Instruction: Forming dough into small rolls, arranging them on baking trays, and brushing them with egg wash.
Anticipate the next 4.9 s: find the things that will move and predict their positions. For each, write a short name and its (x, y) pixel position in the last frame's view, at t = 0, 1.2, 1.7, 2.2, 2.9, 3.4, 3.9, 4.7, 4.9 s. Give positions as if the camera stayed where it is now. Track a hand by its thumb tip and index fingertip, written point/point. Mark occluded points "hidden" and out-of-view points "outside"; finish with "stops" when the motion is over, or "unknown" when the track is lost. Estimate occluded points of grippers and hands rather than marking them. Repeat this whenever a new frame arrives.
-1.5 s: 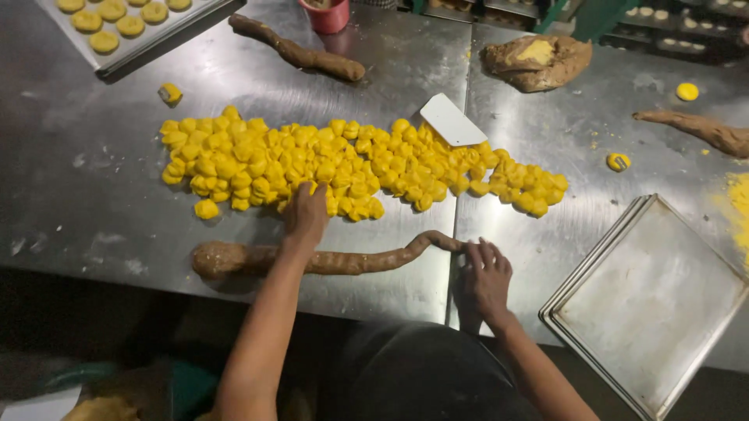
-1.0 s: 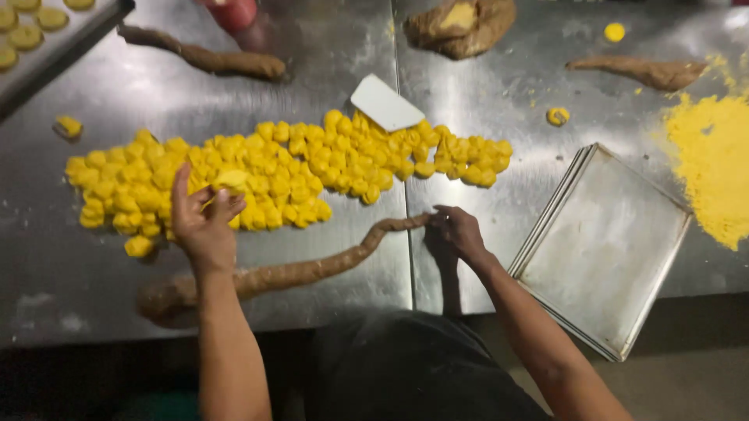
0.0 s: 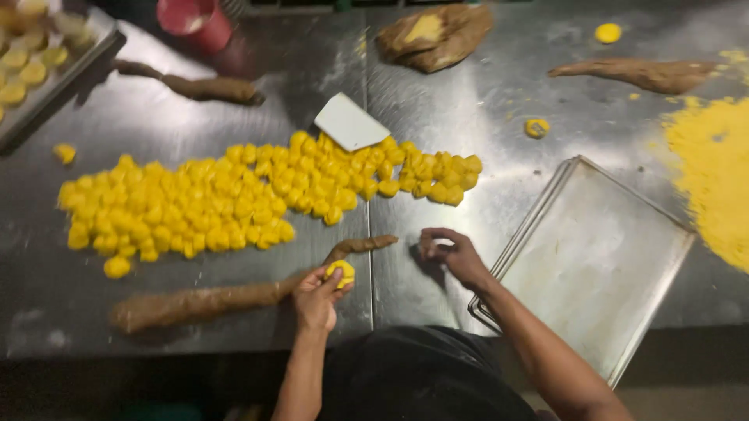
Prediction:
yellow dough piece: (341, 274) (369, 257) (421, 269) (446, 284) (420, 280) (425, 292) (411, 314) (546, 203) (546, 202)
yellow dough piece: hidden hidden hidden hidden (378, 239) (280, 304) (327, 284) (345, 285) (349, 285)
left hand: (337, 270)/(336, 265) (357, 259)/(363, 249) (422, 266)/(425, 260) (444, 276)/(452, 252) (381, 247)/(373, 237) (290, 312)/(276, 294) (334, 289)/(329, 276) (353, 291)/(347, 279) (358, 287)/(352, 277)
right hand: (430, 249)/(423, 234) (363, 261)/(364, 246) (432, 285)/(426, 258) (457, 286)/(456, 274) (427, 290)/(426, 279) (415, 263)/(439, 235) (411, 320)/(413, 297) (560, 207)/(565, 191) (533, 213)/(555, 196)

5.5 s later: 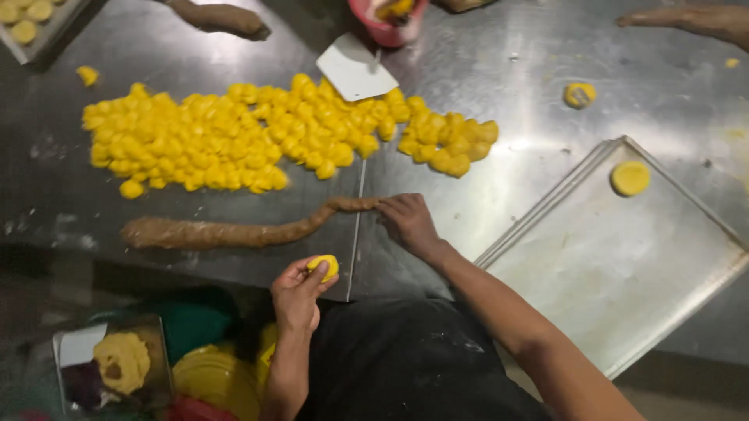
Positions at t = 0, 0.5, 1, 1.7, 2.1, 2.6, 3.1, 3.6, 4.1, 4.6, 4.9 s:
yellow dough piece: (323, 267) (299, 267) (353, 208) (416, 227) (442, 249) (427, 240) (414, 246) (424, 267) (616, 215) (645, 216) (645, 216)
yellow dough piece: hidden hidden hidden hidden hidden (333, 157) (303, 184) (303, 215) (334, 232) (352, 262) (327, 288)
long brown filling rope: (258, 235) (259, 217) (255, 225) (255, 225) (255, 225) (255, 225) (255, 225) (255, 225) (255, 225) (255, 225) (265, 225)
left hand: (324, 266)/(322, 259) (297, 270)/(297, 260) (349, 224)/(360, 208) (417, 236)/(420, 224) (435, 239)/(442, 228) (348, 171)/(346, 159) (299, 195)/(295, 187) (294, 226)/(294, 196) (333, 243)/(336, 225) (349, 269)/(347, 253) (319, 292)/(319, 272)
right hand: (384, 217)/(379, 204) (382, 211)/(382, 203) (368, 223)/(374, 210) (432, 237)/(425, 221) (445, 253)/(444, 241) (432, 241)/(433, 232) (421, 207)/(439, 194) (421, 275)/(422, 262) (608, 219)/(623, 207) (495, 218)/(501, 199) (387, 217)/(385, 206)

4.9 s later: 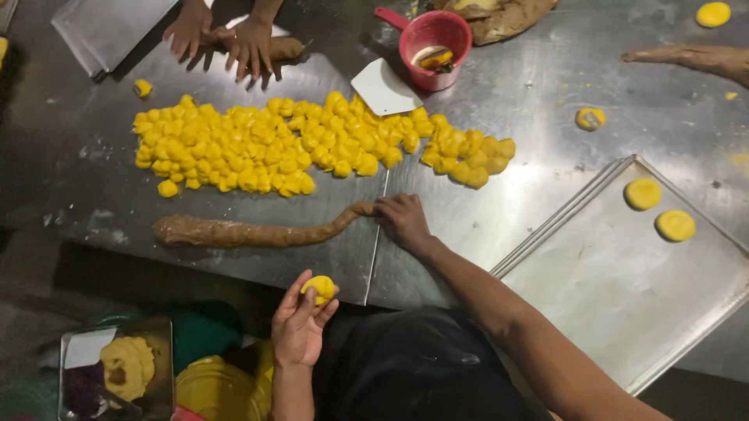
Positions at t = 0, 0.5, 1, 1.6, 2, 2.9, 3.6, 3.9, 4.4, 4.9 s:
yellow dough piece: (318, 289) (280, 232) (280, 203) (336, 206) (442, 229) (410, 246) (445, 274) (647, 253) (707, 244) (707, 244)
yellow dough piece: hidden hidden hidden hidden hidden (299, 225) (298, 237) (365, 244) (500, 298) (443, 270)
long brown filling rope: (269, 236) (253, 240) stops
stack of metal baking trays: (620, 278) (620, 278) (620, 278) (620, 278) (620, 278) (620, 278) (620, 278) (620, 278) (613, 266) (471, 202)
left hand: (310, 292)/(311, 274) (292, 239)/(294, 228) (318, 222)/(331, 208) (371, 228)/(378, 212) (437, 237)/(458, 222) (299, 229)/(295, 225) (293, 238)/(297, 225) (359, 242)/(365, 234) (499, 301)/(506, 295) (441, 272)/(449, 265)
right hand: (380, 222)/(377, 211) (387, 214)/(391, 213) (327, 218)/(342, 195) (373, 227)/(369, 208) (446, 246)/(452, 238) (423, 237)/(436, 241) (456, 285)/(460, 276) (645, 258)/(660, 254) (699, 326)/(723, 338) (561, 279)/(596, 274)

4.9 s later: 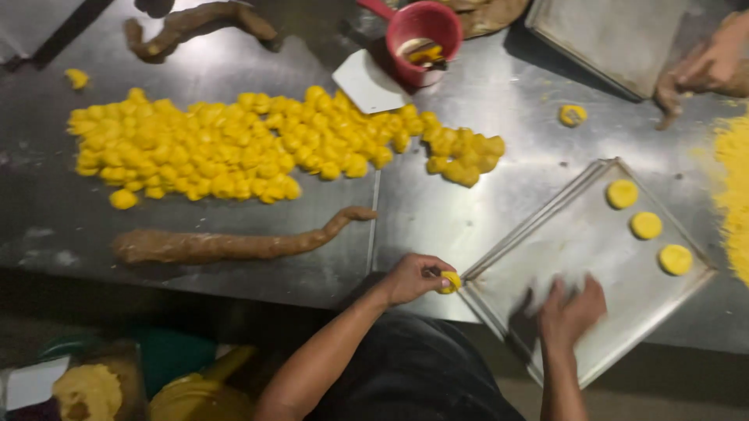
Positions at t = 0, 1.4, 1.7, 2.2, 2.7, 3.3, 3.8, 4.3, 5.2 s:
yellow dough piece: (449, 281) (203, 257) (261, 256) (260, 231) (216, 216) (254, 248) (356, 273) (371, 264) (412, 283)
yellow dough piece: hidden hidden hidden hidden hidden hidden hidden (279, 179) (239, 273)
long brown filling rope: (246, 248) (246, 248) (249, 231) (231, 226) (202, 255) stops
left hand: (448, 283)/(454, 274) (237, 245)/(235, 231) (280, 250)/(278, 241) (285, 222)/(287, 212) (259, 224)/(270, 202) (304, 244)/(307, 235) (359, 262)/(369, 243) (286, 195)/(291, 189) (239, 276)/(240, 266)
right hand: (557, 281)/(587, 275) (379, 236)/(380, 217) (378, 239)/(371, 224) (395, 246)/(376, 227) (282, 226)/(287, 205) (305, 256)/(293, 235) (369, 272)/(372, 260) (389, 268)/(386, 258) (417, 285)/(422, 277)

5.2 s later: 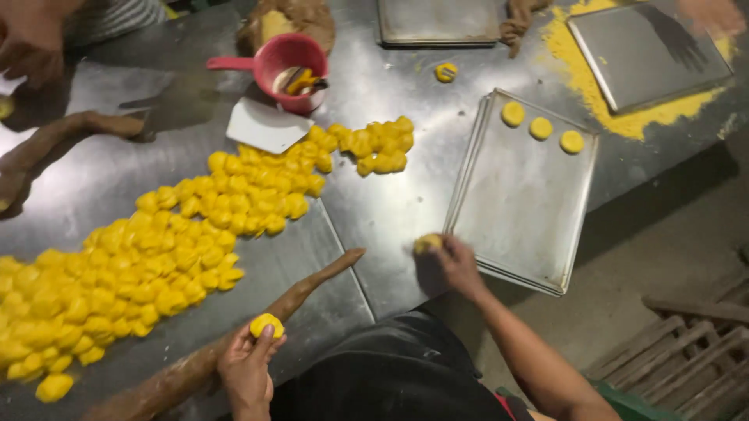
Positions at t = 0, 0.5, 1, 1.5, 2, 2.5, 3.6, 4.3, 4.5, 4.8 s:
yellow dough piece: (428, 243) (492, 148) (483, 142) stops
yellow dough piece: (267, 326) (300, 314) (290, 319) (231, 348) (226, 278) (240, 290) (382, 259) (356, 274) (366, 267) (451, 229)
yellow dough piece: hidden hidden hidden hidden hidden hidden (343, 154) (232, 325) (223, 328) (247, 305)
long brown filling rope: (217, 353) (217, 353) (234, 325) (202, 310) (212, 320) (188, 358) stops
left hand: (269, 328)/(264, 320) (296, 321)/(290, 311) (294, 314)/(283, 301) (242, 334)/(240, 324) (250, 271)/(254, 261) (246, 291)/(242, 274) (356, 160)/(342, 161) (230, 343)/(226, 318) (220, 347)/(214, 327) (247, 321)/(240, 295)
right hand: (431, 247)/(431, 238) (476, 165)/(486, 146) (360, 256)/(343, 245) (332, 254)/(318, 246) (334, 248)/(325, 231) (277, 271)/(279, 257) (385, 254)/(384, 254) (344, 239)/(349, 203) (374, 266)/(370, 237) (452, 234)/(454, 222)

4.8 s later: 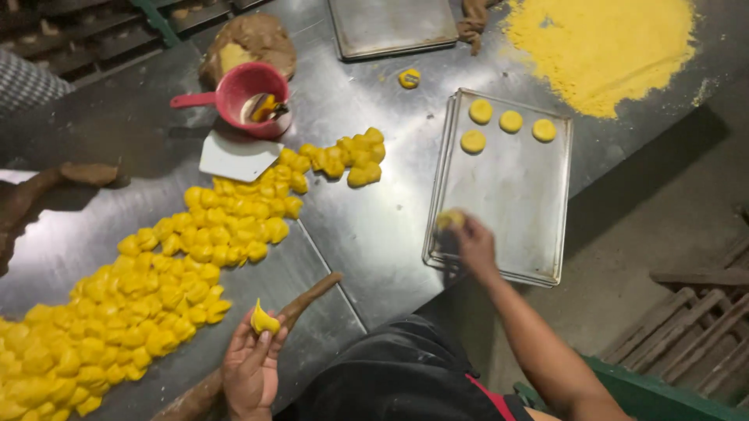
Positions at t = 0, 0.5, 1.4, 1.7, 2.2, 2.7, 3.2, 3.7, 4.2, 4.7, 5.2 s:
yellow dough piece: (451, 220) (511, 139) (501, 136) stops
yellow dough piece: (264, 320) (319, 306) (272, 373) (274, 297) (309, 281) (333, 253) (364, 268) (352, 261) (374, 260) (491, 210) (550, 150)
yellow dough piece: hidden hidden hidden hidden hidden hidden hidden (267, 304) (193, 387) (272, 334) (326, 309)
long brown filling rope: (213, 386) (213, 386) (221, 366) (224, 377) stops
left hand: (266, 336)/(256, 312) (313, 315)/(305, 294) (268, 385)/(258, 375) (271, 300)/(269, 291) (304, 287)/(302, 270) (342, 268)/(332, 248) (309, 271)/(306, 254) (272, 308)/(260, 301) (189, 396)/(176, 391) (270, 338)/(266, 330) (327, 309)/(314, 298)
right hand: (452, 224)/(452, 212) (498, 157)/(505, 143) (334, 259)/(326, 255) (329, 260)/(312, 241) (318, 278)/(315, 267) (350, 250)/(338, 246) (368, 267)/(350, 258) (356, 264)/(358, 257) (356, 233)/(368, 200) (494, 214)/(494, 204) (537, 146)/(537, 145)

